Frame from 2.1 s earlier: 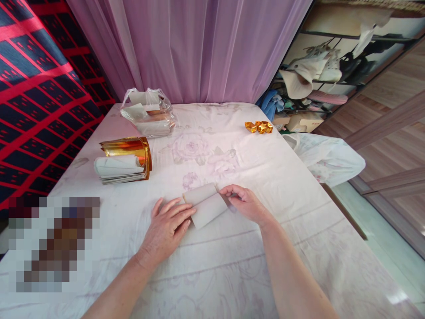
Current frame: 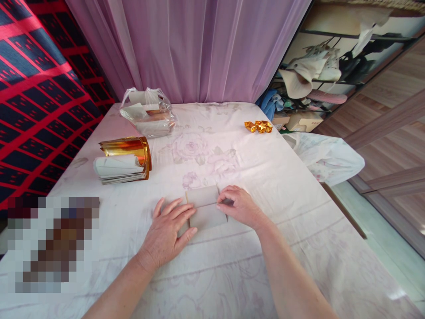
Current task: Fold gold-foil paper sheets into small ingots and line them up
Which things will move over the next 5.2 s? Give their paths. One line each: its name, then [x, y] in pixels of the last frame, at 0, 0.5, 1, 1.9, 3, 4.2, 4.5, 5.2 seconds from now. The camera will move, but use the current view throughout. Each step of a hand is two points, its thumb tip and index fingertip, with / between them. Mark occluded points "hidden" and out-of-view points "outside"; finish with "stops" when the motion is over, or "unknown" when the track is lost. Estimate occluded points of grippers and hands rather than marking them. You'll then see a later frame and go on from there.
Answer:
gold-foil paper sheet with white back: [206, 207] [204, 210] [198, 216] [201, 218] [211, 184] [198, 201] [199, 202] [196, 199]
left hand: [193, 228]/[196, 212] [195, 228]/[193, 208] [193, 224]/[189, 204] [188, 217]/[185, 199] [184, 216]/[183, 194] [181, 217]/[191, 207] [188, 220]/[193, 207] [199, 225]/[197, 210]
right hand: [218, 206]/[218, 205] [217, 212]/[217, 216] [210, 221]/[211, 232] [211, 200]/[204, 194] [225, 188]/[220, 177] unknown

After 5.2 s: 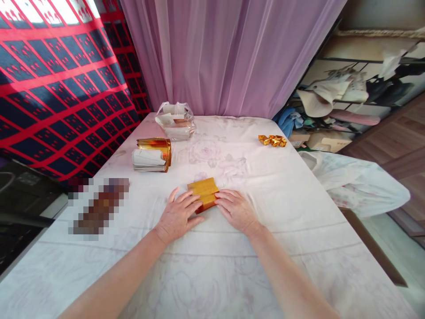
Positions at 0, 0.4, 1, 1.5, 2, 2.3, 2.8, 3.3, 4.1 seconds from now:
gold-foil paper sheet with white back: [204, 194] [207, 200] [208, 196] [213, 204] stops
left hand: [203, 217]/[203, 204] [200, 215]/[205, 211] [203, 215]/[205, 204] [204, 219]/[209, 215] [203, 212]/[206, 200] [208, 224]/[216, 215] [215, 240]/[218, 217] stops
right hand: [219, 204]/[213, 205] [216, 214]/[211, 215] [218, 209]/[211, 207] [222, 220]/[215, 218] [227, 213]/[225, 214] [226, 211]/[227, 217] [226, 208]/[226, 213] [226, 209]/[226, 213] [226, 208]/[227, 207]

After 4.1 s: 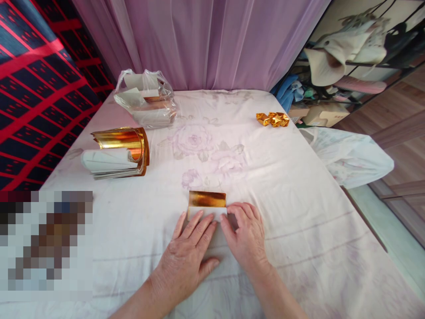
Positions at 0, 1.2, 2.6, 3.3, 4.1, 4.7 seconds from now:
left hand: [216, 257]/[217, 223] [216, 258]/[216, 222] [215, 257]/[216, 222] [216, 256]/[215, 222] [212, 252]/[212, 220] [192, 249]/[193, 220]

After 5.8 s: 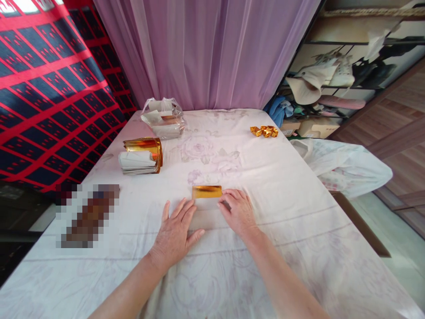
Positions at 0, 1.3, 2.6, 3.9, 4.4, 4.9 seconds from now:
right hand: [221, 202]/[219, 203] [223, 203]/[223, 205] [219, 207]/[215, 199] [214, 226]/[211, 207] [210, 221]/[204, 203] [211, 226]/[206, 207]

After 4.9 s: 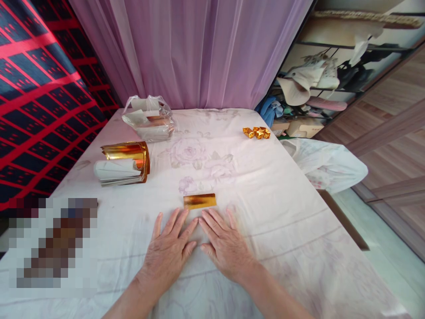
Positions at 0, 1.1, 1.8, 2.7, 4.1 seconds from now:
left hand: [196, 240]/[197, 219] [188, 220]/[188, 208] [190, 220]/[192, 209] [189, 219]/[197, 212] [191, 221]/[198, 216]
right hand: [206, 240]/[200, 219] [214, 205]/[213, 205] [219, 208]/[219, 213] [219, 203]/[223, 209] [218, 199]/[223, 206]

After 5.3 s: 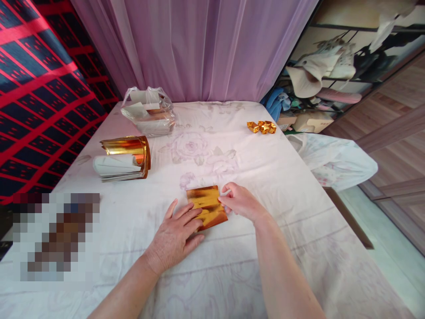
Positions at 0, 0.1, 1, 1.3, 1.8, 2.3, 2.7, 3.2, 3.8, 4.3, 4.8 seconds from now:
gold-foil paper sheet with white back: [207, 207] [206, 207] [206, 206] [206, 206] [207, 207] [206, 198] [203, 190] [197, 194] [198, 190] [201, 202] [204, 200]
left hand: [202, 234]/[202, 228] [201, 233]/[202, 227] [198, 227]/[201, 228] [198, 228]/[201, 229] [199, 230]/[201, 228] [204, 221]/[207, 213] [212, 211]/[211, 194] [198, 204]/[197, 194] [182, 193]/[183, 192] [181, 205]/[180, 193] [204, 221]/[204, 203]
right hand: [220, 199]/[220, 196] [219, 201]/[220, 198] [219, 204]/[218, 198] [220, 200]/[219, 192] [219, 198]/[218, 200] [218, 192]/[220, 188] [212, 193]/[212, 188] [206, 196]/[201, 195] [213, 190]/[211, 192] [215, 195]/[217, 204] [218, 197]/[219, 197]

